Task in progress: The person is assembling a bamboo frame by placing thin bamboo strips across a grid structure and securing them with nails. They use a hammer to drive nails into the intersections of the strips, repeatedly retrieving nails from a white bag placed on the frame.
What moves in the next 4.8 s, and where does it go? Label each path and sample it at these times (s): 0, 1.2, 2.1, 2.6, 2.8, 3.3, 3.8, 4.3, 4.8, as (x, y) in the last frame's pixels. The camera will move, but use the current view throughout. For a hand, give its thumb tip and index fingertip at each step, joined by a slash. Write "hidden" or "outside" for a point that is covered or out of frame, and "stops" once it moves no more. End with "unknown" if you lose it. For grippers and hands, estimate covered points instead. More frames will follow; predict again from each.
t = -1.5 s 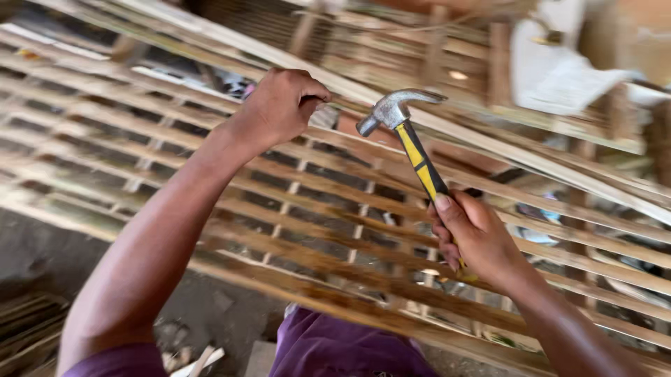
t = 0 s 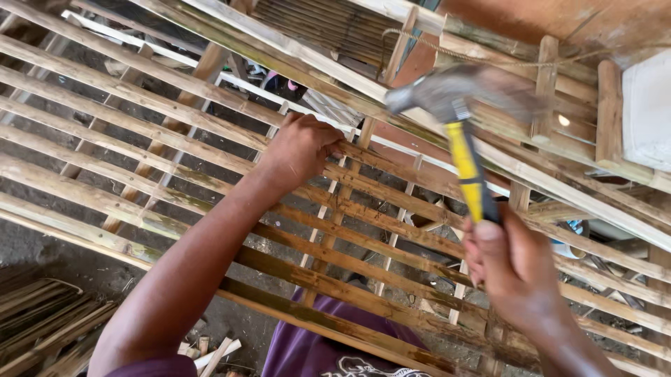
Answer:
claw hammer with yellow and black handle: (468, 173) (630, 213) (664, 235) (616, 228) (636, 215) (539, 191) (273, 141) (281, 118) (297, 126)
left hand: (329, 141)/(341, 138) (577, 120)/(592, 124) outside outside outside (514, 51)/(526, 45) (165, 78)/(174, 76) (218, 107)/(225, 104) (202, 103)/(210, 96)
right hand: (484, 226)/(472, 234) (630, 249)/(592, 260) (664, 264)/(620, 273) (621, 245)/(589, 258) (626, 245)/(592, 254) (548, 223)/(526, 246) (287, 171)/(305, 185) (290, 160)/(301, 179) (320, 172)/(326, 192)

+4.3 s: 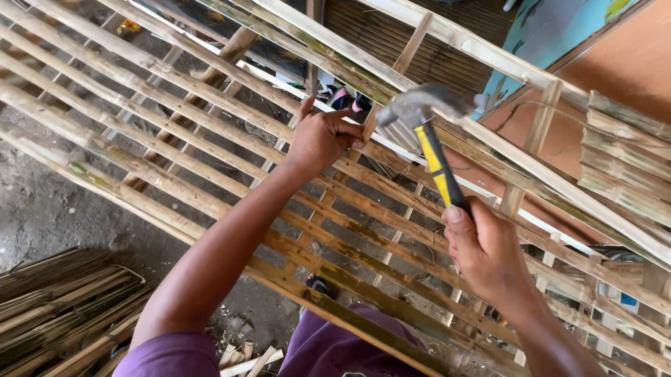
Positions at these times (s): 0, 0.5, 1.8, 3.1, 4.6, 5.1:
claw hammer with yellow and black handle: (439, 170) (432, 175) (478, 178) (644, 301) (376, 143) (383, 146)
left hand: (355, 140)/(363, 139) (342, 136)/(350, 131) (360, 112)/(367, 107) outside (301, 114)/(308, 111) (311, 116)/(317, 117)
right hand: (447, 211)/(445, 227) (459, 221)/(454, 238) (506, 229)/(498, 247) outside (387, 185)/(397, 203) (399, 183)/(410, 195)

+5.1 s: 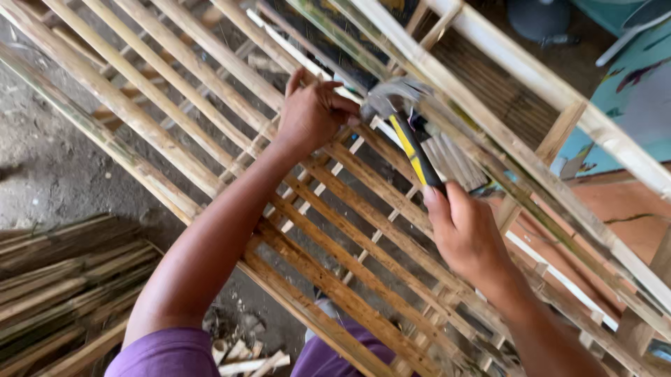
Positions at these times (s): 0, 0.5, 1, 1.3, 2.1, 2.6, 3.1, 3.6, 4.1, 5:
claw hammer with yellow and black handle: (416, 159) (419, 168) (410, 148) (399, 152) (511, 216) (562, 371) outside stops
left hand: (353, 118)/(359, 119) (332, 108)/(340, 109) (328, 105)/(335, 106) (326, 103)/(330, 106) (366, 127)/(366, 129) (625, 302)/(625, 303) outside outside outside outside
right hand: (426, 193)/(435, 207) (428, 204)/(429, 223) (421, 176)/(425, 197) (402, 171)/(414, 196) (508, 253)/(508, 279) outside outside outside outside outside

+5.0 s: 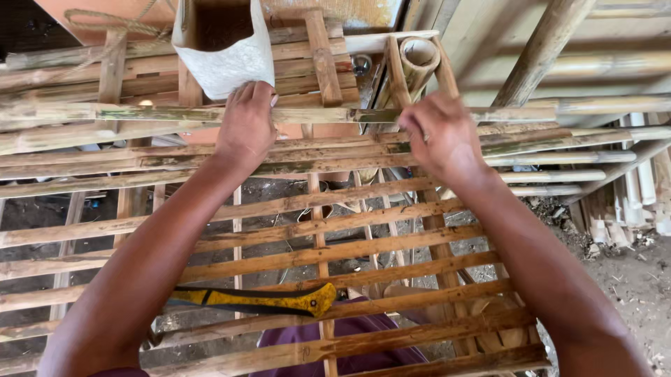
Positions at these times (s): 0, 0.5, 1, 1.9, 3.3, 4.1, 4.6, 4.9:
claw hammer with yellow and black handle: (231, 299) (231, 299) (231, 299) (239, 258) (506, 133) (538, 174) (549, 174) (540, 172)
long pale bamboo strip: (288, 150) (268, 136) (276, 178) (128, 193) (316, 175) (326, 170) stops
long green-patched bamboo strip: (315, 115) (255, 104) (241, 104) stops
left hand: (265, 104)/(269, 95) (221, 111)/(222, 100) (220, 145)/(219, 140) (257, 137)/(260, 134) (406, 141)/(412, 142) (480, 140)/(483, 142) (474, 140)/(477, 143) (477, 152)/(489, 140)
right hand: (413, 127)/(409, 126) (403, 133)/(409, 134) (387, 172)/(387, 167) (233, 284)/(265, 243) (494, 147)/(489, 147) (586, 203)/(575, 212) (592, 195)/(585, 207) (587, 200)/(580, 212)

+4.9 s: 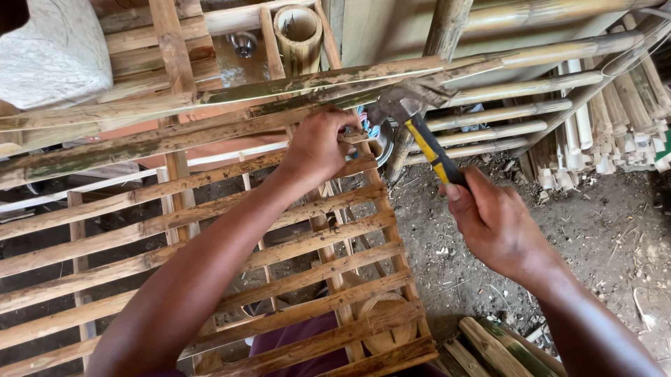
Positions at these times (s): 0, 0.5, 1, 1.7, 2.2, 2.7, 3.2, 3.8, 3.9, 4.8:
claw hammer with yellow and black handle: (433, 154) (469, 130) (438, 140) (168, 102) (193, 100) (333, 124) (387, 166) (391, 168) (381, 169) (404, 146)
left hand: (354, 141)/(364, 126) (344, 136)/(352, 138) (347, 137)/(357, 121) (125, 1)/outside outside (211, 108)/(218, 101) (308, 137)/(312, 135) (278, 154)/(280, 150) (268, 160)/(274, 158) (270, 157)/(274, 155)
right hand: (458, 191)/(456, 203) (472, 177)/(464, 186) (448, 181)/(449, 206) (157, 154)/(162, 165) (176, 143)/(175, 156) (329, 183)/(322, 186) (414, 212)/(413, 224) (416, 211)/(417, 224) (411, 214)/(414, 222) (414, 182)/(415, 194)

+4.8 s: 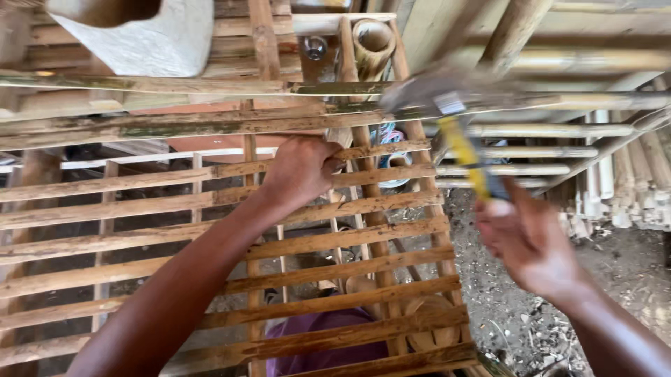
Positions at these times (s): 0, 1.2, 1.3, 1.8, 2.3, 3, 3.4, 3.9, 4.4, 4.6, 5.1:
claw hammer with yellow and black handle: (470, 165) (252, 121) (253, 116) (292, 145) (325, 187) (325, 184) (328, 173) (478, 199) (321, 157) (302, 149) (311, 159)
left hand: (338, 152)/(340, 151) (200, 4)/(208, 4) outside (207, 103)/(210, 107) (248, 160)/(250, 159) (231, 173)/(236, 167) (229, 173)/(232, 165) (227, 173)/(237, 164) (225, 169)/(240, 160) (205, 130)/(215, 130) outside
right hand: (485, 200)/(478, 211) (270, 140)/(261, 170) (270, 143)/(261, 173) (302, 179)/(308, 205) (349, 226)/(359, 244) (350, 235)/(359, 247) (352, 231)/(359, 230) (360, 215)/(356, 206) (342, 200)/(356, 220) (326, 189)/(327, 219) (328, 173)/(309, 198)

